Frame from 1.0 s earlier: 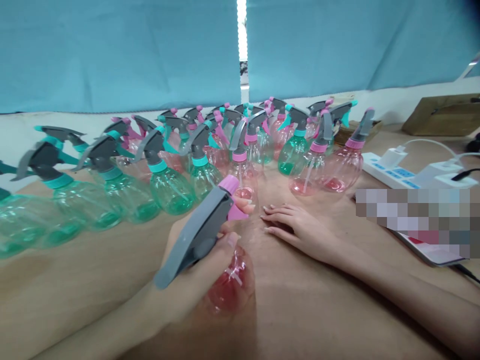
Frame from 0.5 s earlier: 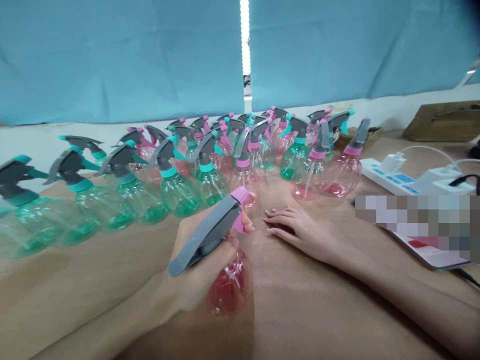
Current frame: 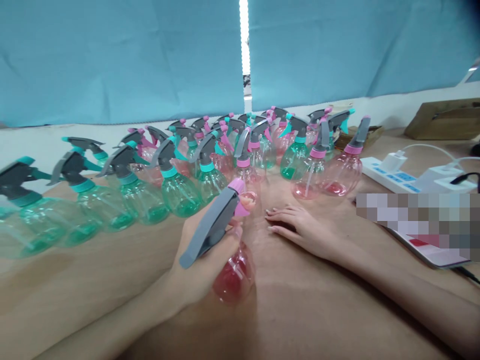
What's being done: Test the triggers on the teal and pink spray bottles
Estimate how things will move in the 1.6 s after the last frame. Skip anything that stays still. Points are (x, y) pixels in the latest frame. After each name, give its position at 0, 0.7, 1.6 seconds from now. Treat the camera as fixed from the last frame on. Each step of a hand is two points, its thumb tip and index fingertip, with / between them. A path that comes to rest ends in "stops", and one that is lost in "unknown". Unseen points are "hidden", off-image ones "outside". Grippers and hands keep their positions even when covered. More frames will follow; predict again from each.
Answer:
left hand: (238, 228)/(237, 223) (239, 226)/(235, 227) (243, 224)/(222, 232)

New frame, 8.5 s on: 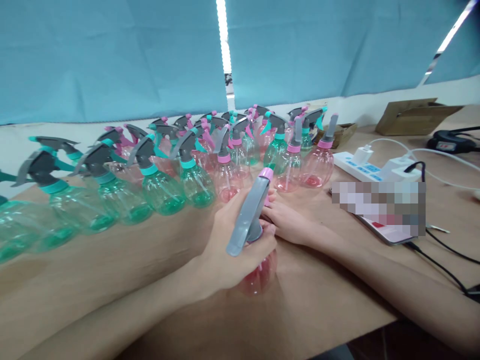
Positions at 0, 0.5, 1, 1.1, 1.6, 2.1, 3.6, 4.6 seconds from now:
pink spray bottle with grey head: (256, 247) (256, 247) (256, 247) (256, 248) (254, 250) hidden (260, 179) (257, 168)
left hand: (267, 229)/(273, 207) (266, 230)/(270, 212) (267, 230)/(271, 210) (267, 232)/(272, 211) (266, 231)/(271, 219) unknown
right hand: (254, 222)/(248, 217) (255, 222)/(250, 219) (255, 222)/(251, 221) (256, 222)/(252, 222) (255, 221)/(254, 224) (257, 220)/(253, 216) (255, 189)/(261, 173) (293, 174)/(292, 164)

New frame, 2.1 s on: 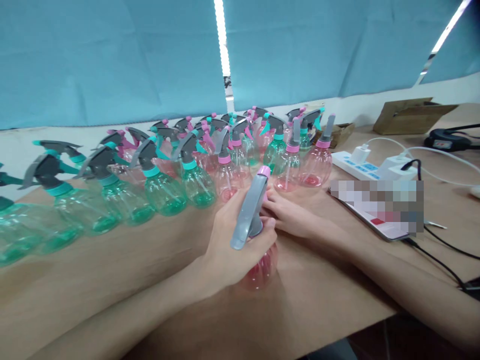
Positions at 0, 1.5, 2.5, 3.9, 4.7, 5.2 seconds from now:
pink spray bottle with grey head: hidden (260, 178) (257, 168) stops
pink spray bottle with grey head: (289, 161) (289, 161) (289, 161) (298, 167) (228, 235) (191, 247)
right hand: (258, 219)/(253, 215) (255, 189)/(260, 173) (292, 173)/(291, 163) (285, 175)/(300, 163) (218, 260)/(228, 232) (235, 259)/(233, 229)

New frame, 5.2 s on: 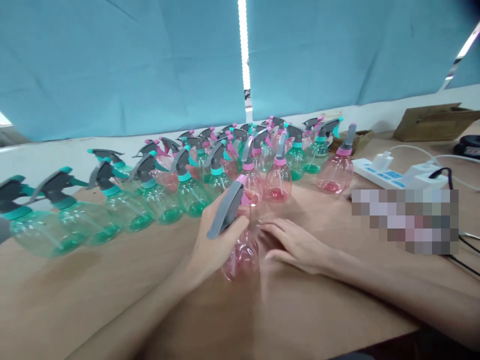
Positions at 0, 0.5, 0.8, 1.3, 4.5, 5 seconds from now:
pink spray bottle with grey head: (239, 238) (246, 231) (247, 228) (247, 231) hidden (256, 227)
left hand: (240, 217)/(245, 212) (247, 214)/(251, 212) stops
right hand: (263, 257)/(257, 229) (271, 242)/(264, 217) (274, 241)/(266, 218) (280, 240)/(271, 220) stops

